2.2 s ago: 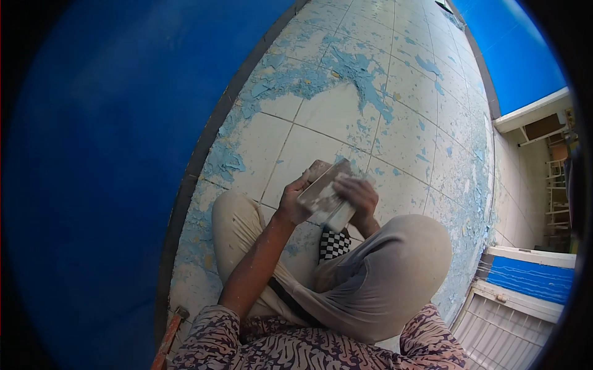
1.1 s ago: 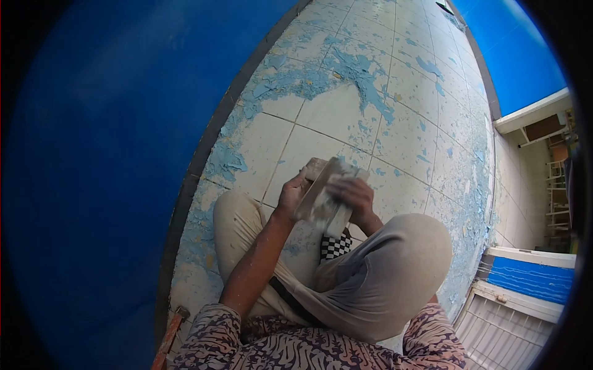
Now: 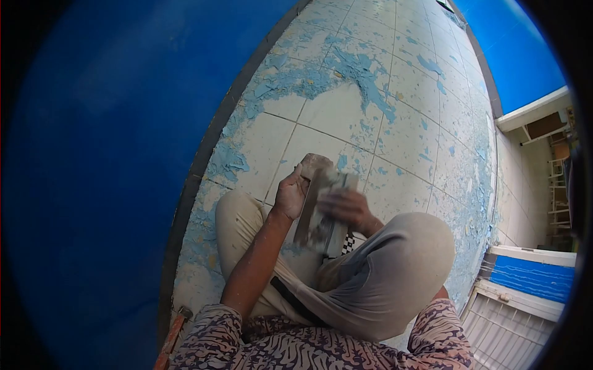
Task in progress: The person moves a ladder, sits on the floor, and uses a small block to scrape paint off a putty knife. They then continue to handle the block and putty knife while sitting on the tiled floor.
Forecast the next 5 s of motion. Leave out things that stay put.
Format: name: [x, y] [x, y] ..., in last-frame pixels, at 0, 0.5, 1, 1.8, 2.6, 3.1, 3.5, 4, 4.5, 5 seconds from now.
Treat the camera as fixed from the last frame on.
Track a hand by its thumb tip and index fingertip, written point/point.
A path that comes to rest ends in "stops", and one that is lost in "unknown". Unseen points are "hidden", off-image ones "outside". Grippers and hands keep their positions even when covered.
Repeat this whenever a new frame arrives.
wide metal putty knife: [327, 211] [321, 213] [324, 199] [337, 183] [338, 191] [339, 192] [343, 184] [338, 189] [332, 188] [332, 181]
left hand: [298, 165]/[320, 161] [299, 165]/[322, 162] [300, 166]/[323, 163] [303, 167]/[324, 165] [301, 168]/[321, 166] [302, 167]/[320, 164] [300, 166]/[319, 163] [296, 164]/[313, 157] [291, 162]/[309, 155] [289, 160]/[309, 154]
right hand: [327, 216]/[322, 205] [323, 215]/[319, 203] [328, 207]/[324, 195] [338, 191]/[337, 178] [345, 193]/[344, 181] [345, 194]/[342, 183] [345, 195]/[343, 181] [343, 194]/[343, 181] [337, 193]/[334, 179] [336, 190]/[329, 168]

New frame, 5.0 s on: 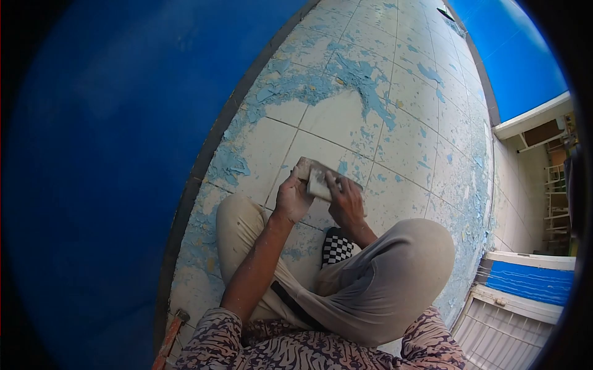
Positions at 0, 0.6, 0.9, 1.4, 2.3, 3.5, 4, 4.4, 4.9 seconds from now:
wide metal putty knife: [334, 187] [332, 191] [332, 191] [334, 188] [333, 188] [324, 196] [326, 197] [325, 205] [329, 200]
left hand: [292, 166]/[312, 160] [291, 166]/[310, 160] [292, 167]/[309, 159] [294, 167]/[312, 160] [295, 168]/[310, 159] [299, 170]/[322, 167] stops
right hand: [337, 196]/[331, 174] [336, 199]/[328, 177] [335, 201]/[326, 179] [336, 199]/[328, 176] [337, 199]/[329, 177] [323, 204]/[322, 188] [322, 211]/[318, 200] stops

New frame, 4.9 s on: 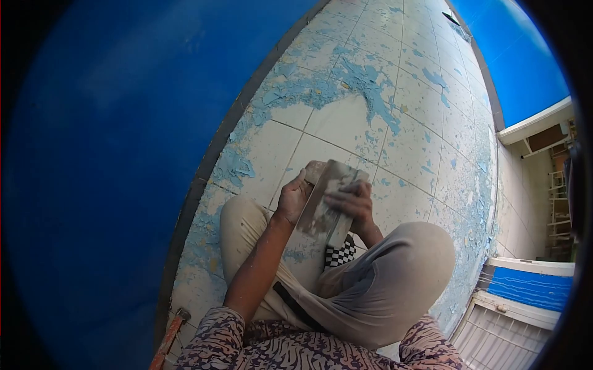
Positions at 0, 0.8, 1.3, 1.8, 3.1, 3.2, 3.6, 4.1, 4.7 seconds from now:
wide metal putty knife: [332, 203] [328, 218] [330, 208] [336, 204] [331, 204] [327, 218] [332, 206] [327, 219] [327, 217]
right hand: [329, 217]/[325, 202] [328, 224]/[325, 213] [329, 220]/[328, 204] [332, 216]/[332, 204] [330, 214]/[329, 200] [327, 222]/[325, 210] [329, 220]/[328, 205] [327, 225]/[324, 215] [330, 219]/[328, 206]

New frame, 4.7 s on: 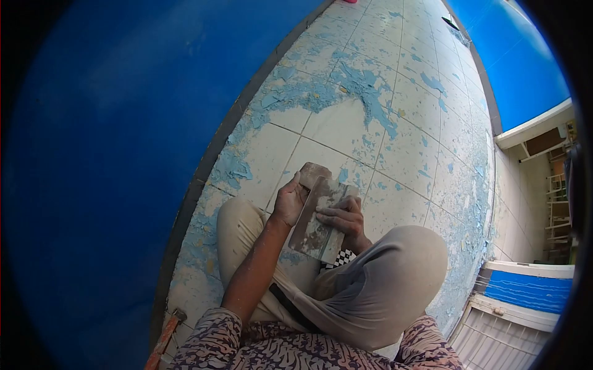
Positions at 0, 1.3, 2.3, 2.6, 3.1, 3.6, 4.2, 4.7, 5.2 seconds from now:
wide metal putty knife: [322, 219] [324, 216] [328, 202] [329, 205] [321, 220] [327, 203] [328, 204] [329, 206] [324, 219]

